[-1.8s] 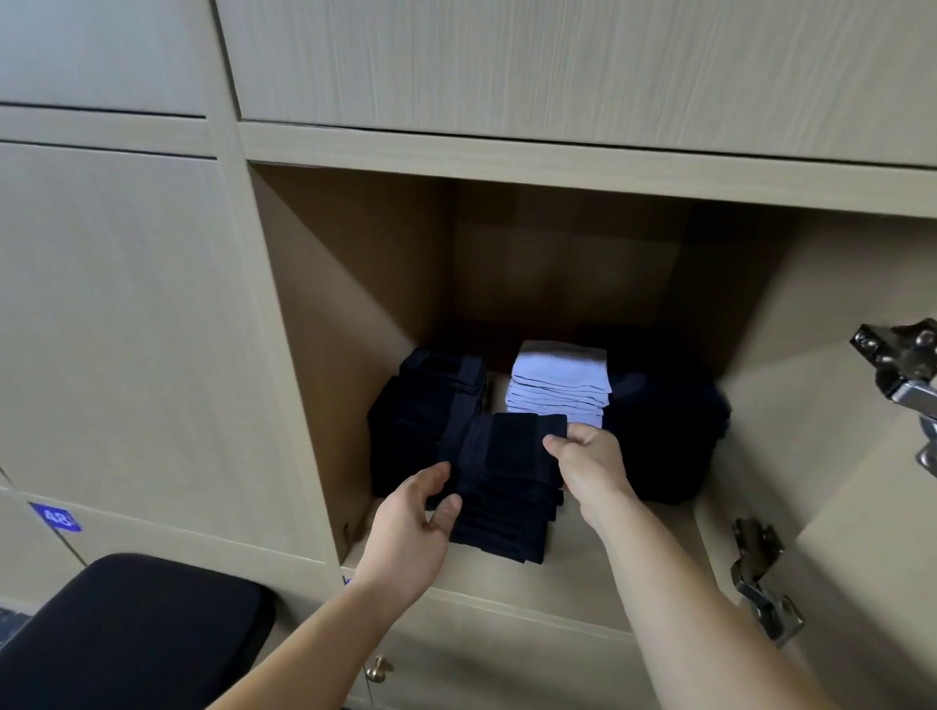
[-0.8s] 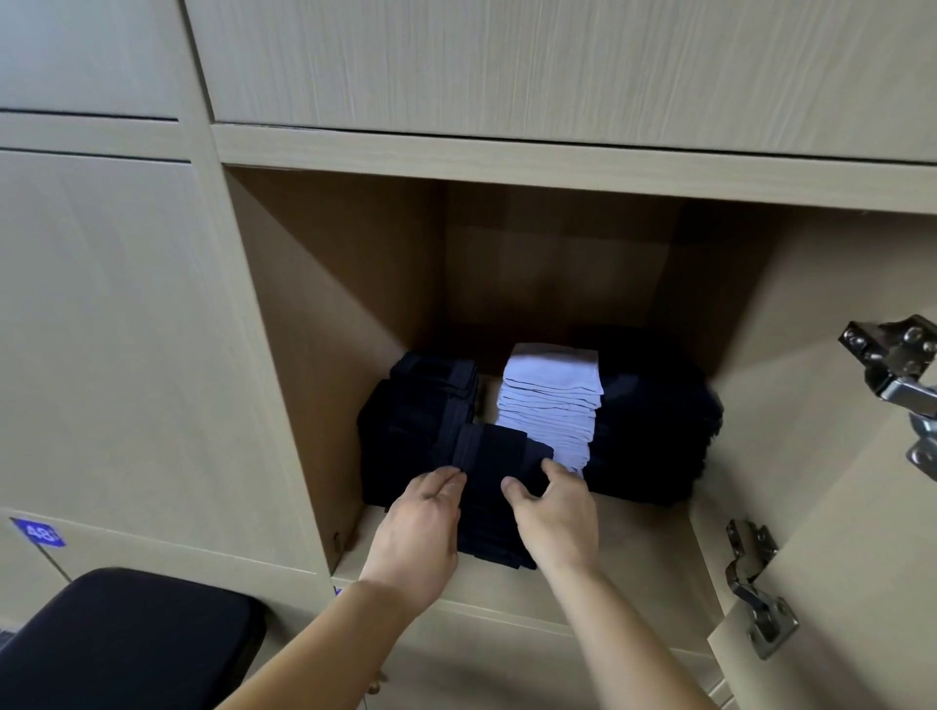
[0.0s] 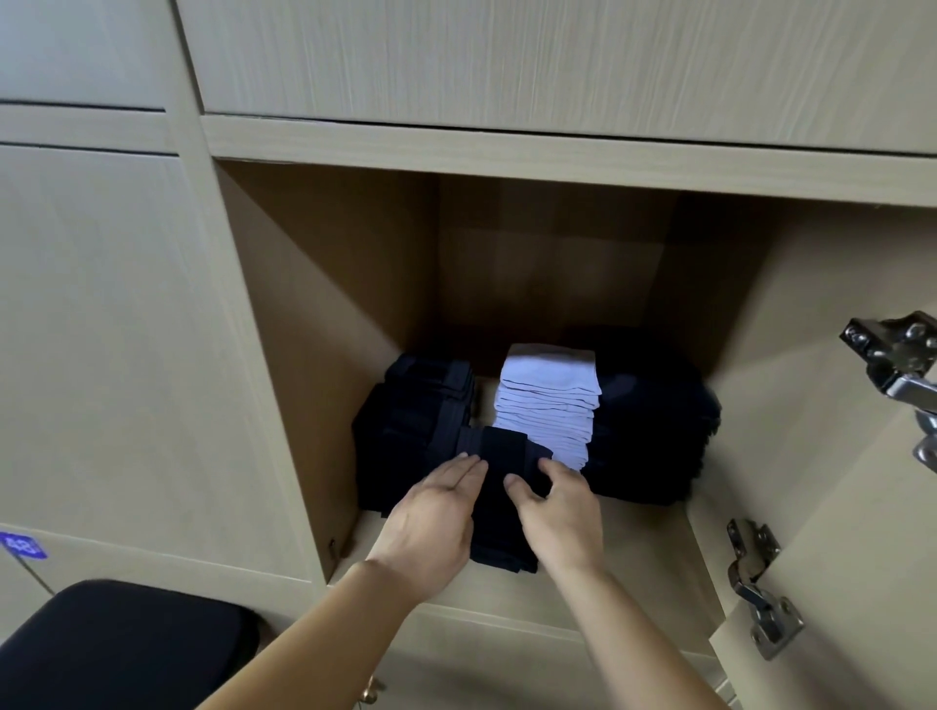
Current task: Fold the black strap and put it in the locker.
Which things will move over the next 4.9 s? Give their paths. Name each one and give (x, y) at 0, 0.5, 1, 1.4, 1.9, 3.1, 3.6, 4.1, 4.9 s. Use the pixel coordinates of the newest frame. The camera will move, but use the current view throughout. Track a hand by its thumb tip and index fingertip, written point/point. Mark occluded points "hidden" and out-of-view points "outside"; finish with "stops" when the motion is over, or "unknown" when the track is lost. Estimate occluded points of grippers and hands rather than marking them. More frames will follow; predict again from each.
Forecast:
left hand: (461, 492)/(484, 436) (451, 562)/(426, 506) (471, 540)/(429, 501) (474, 524)/(434, 489) (474, 518)/(442, 502) (238, 661)/(222, 578) unknown
right hand: (511, 470)/(542, 452) (516, 497)/(530, 437) (498, 552)/(501, 484) (508, 532)/(507, 472) (514, 517)/(509, 460) (337, 585)/(336, 509) unknown

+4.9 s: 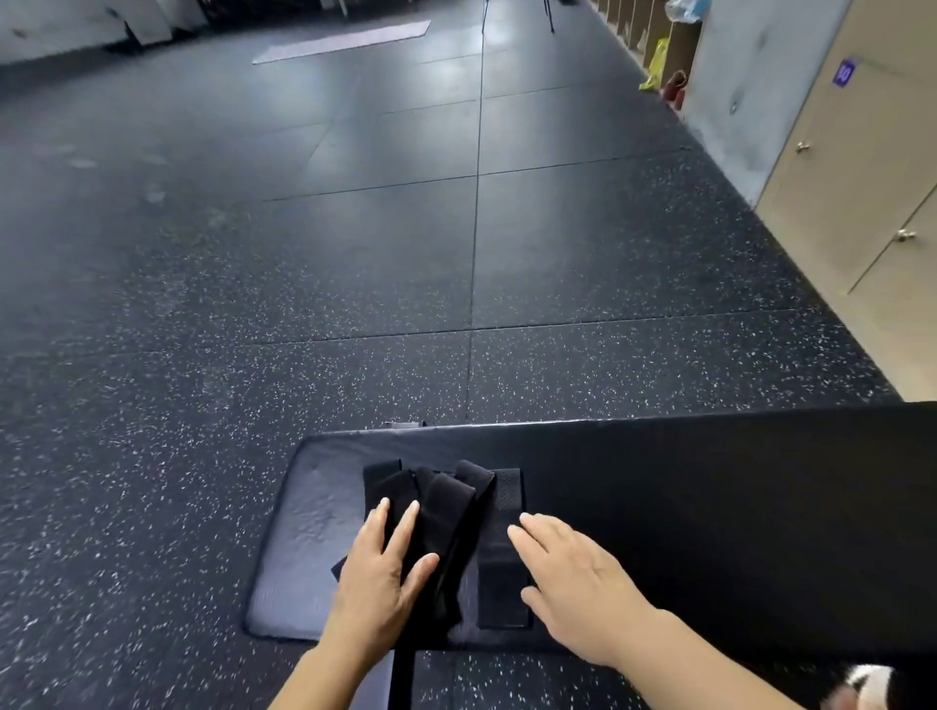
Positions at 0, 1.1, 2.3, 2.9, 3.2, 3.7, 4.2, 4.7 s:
pile of black straps: (436, 539) (788, 519) outside outside outside stops
black folded strap: hidden hidden hidden (889, 495) (881, 490) (927, 456) outside hidden
left hand: (437, 555)/(411, 503) (770, 547)/(723, 514) (896, 519)/(836, 478) (894, 503)/(874, 500) (874, 487)/(859, 491) (926, 457)/(934, 463) outside unknown
right hand: (517, 573)/(503, 508) (820, 550)/(799, 505) outside outside outside outside outside unknown

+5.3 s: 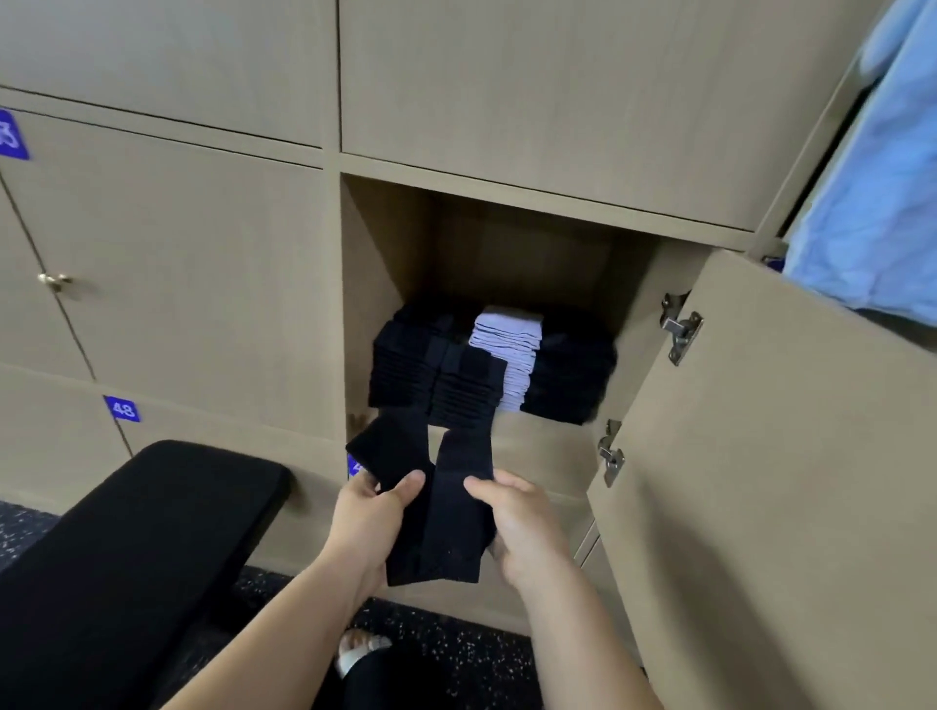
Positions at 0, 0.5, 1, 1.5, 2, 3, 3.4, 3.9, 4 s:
black folded strap: (463, 501) (532, 423) (536, 424) (538, 433) stops
black folded strap: (398, 476) (454, 427) (454, 439) (455, 438) (455, 445) (474, 463) (483, 462) (559, 393) (551, 395)
black folded strap: (408, 505) (445, 447) (443, 462) (444, 461) (443, 469) (438, 459) (433, 452) (445, 441) (446, 441)
left hand: (422, 474)/(420, 471) (454, 420)/(451, 420) (450, 434)/(450, 435) (452, 432)/(453, 435) (452, 440)/(453, 442) (453, 441)/(451, 431) (436, 428)/(445, 429) (445, 421)/(449, 423) (446, 422)/(450, 424)
right hand: (462, 484)/(454, 470) (539, 418)/(533, 418) (549, 462)/(537, 434) (529, 456)/(532, 447) (543, 450)/(536, 429) (473, 455)/(467, 450) (485, 450)/(481, 447) (580, 387)/(576, 379) (571, 394)/(571, 370)

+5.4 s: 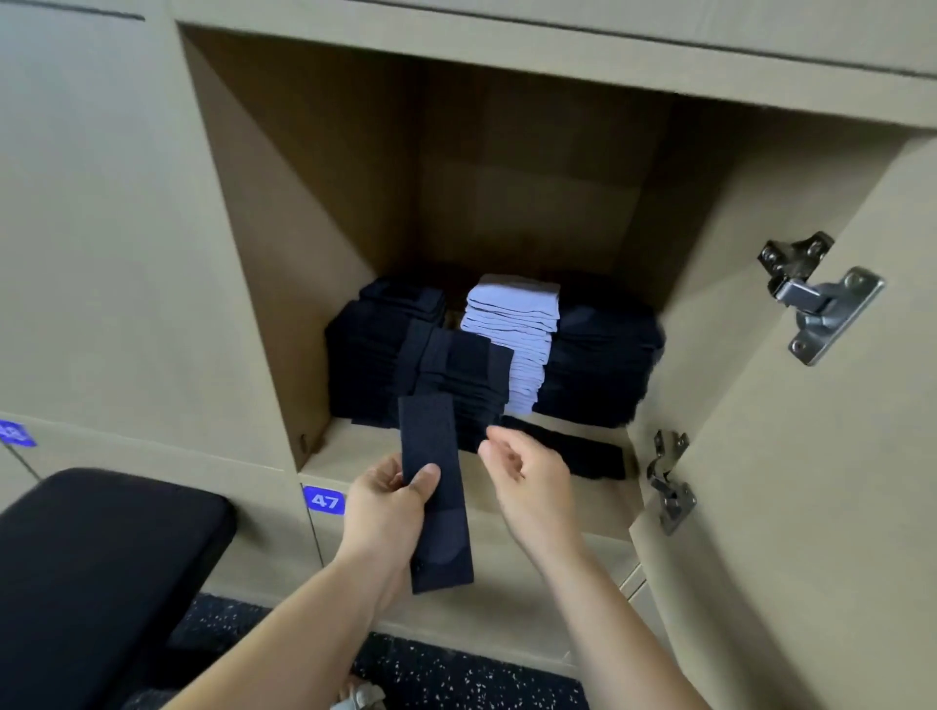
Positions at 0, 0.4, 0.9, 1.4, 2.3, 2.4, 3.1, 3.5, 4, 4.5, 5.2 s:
black folded strap: (436, 492) (449, 498) (517, 482) (556, 409) (557, 442) (557, 447) hidden hidden hidden hidden hidden
left hand: (432, 468)/(440, 463) (444, 496)/(455, 476) (462, 486)/(435, 431) (443, 456)/(425, 415) (398, 466)/(383, 406) (359, 476)/(341, 411) unknown
right hand: (486, 445)/(483, 429) (455, 489)/(450, 509) (536, 462)/(538, 493) (575, 431)/(569, 395) (529, 463)/(540, 423) (500, 451)/(516, 410) outside outside outside outside outside

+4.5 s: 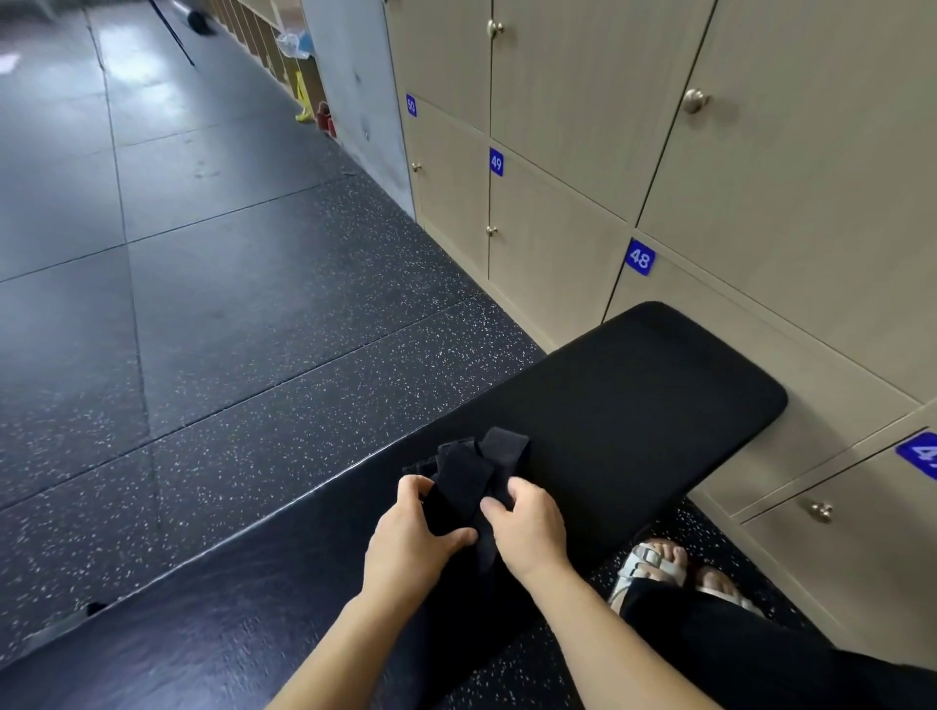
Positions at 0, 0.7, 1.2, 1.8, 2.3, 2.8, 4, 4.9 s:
black folded strap: (498, 483) (590, 463) outside outside outside outside outside outside
black folded strap: hidden (578, 467) outside outside outside outside outside outside
black folded strap: (457, 495) (523, 465) (932, 541) outside outside outside outside outside
left hand: (476, 531)/(434, 489) (551, 448)/(544, 432) outside outside outside outside outside outside
right hand: (485, 500)/(514, 512) (575, 440)/(595, 414) outside outside outside outside outside outside

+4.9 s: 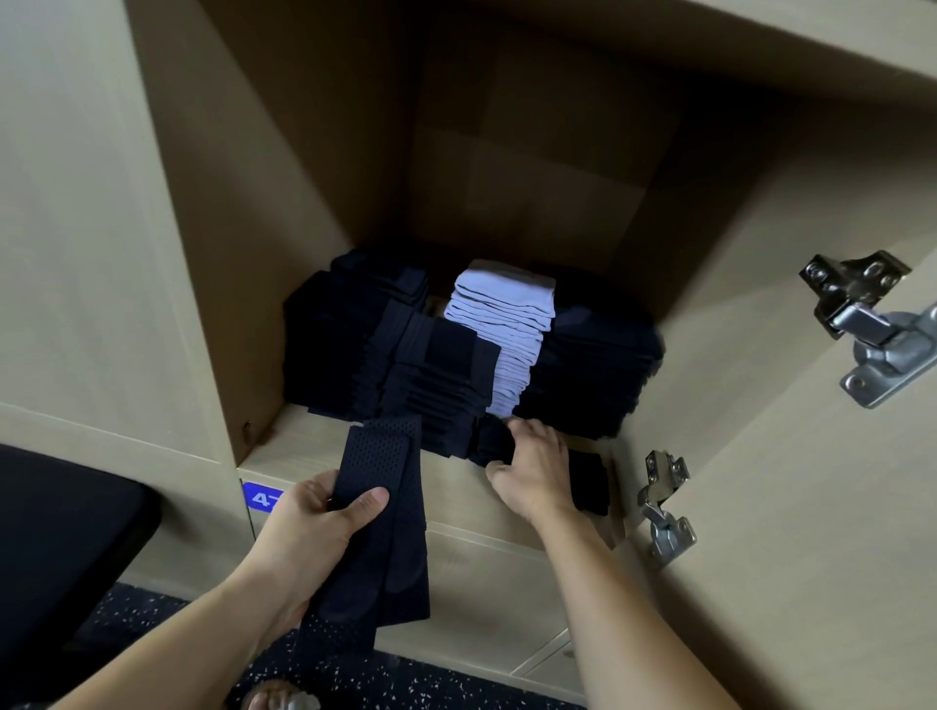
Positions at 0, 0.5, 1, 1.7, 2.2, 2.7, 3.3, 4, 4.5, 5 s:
black folded strap: (404, 524) (405, 525) (471, 593) (566, 397) (540, 459) (542, 459) (581, 486) (581, 486) (581, 486) hidden
black folded strap: (356, 539) (356, 537) (400, 569) (373, 527) (375, 528) (372, 520) (390, 530) (548, 532) (555, 417) (549, 456)
left hand: (383, 492)/(391, 490) (382, 486)/(388, 485) (402, 480)/(423, 497) (374, 465)/(384, 482) (378, 470)/(386, 484) (375, 459)/(386, 474) (396, 459)/(406, 475) (428, 488)/(410, 473) (433, 471)/(413, 439) (432, 486)/(415, 445)
right hand: (492, 458)/(503, 421) (504, 458)/(520, 408) (449, 529)/(417, 529) (580, 407)/(580, 375) (552, 482)/(532, 460) (536, 488)/(536, 445) (423, 496)/(412, 483) (552, 495)/(541, 508) (552, 448)/(557, 409) (531, 467)/(537, 442)

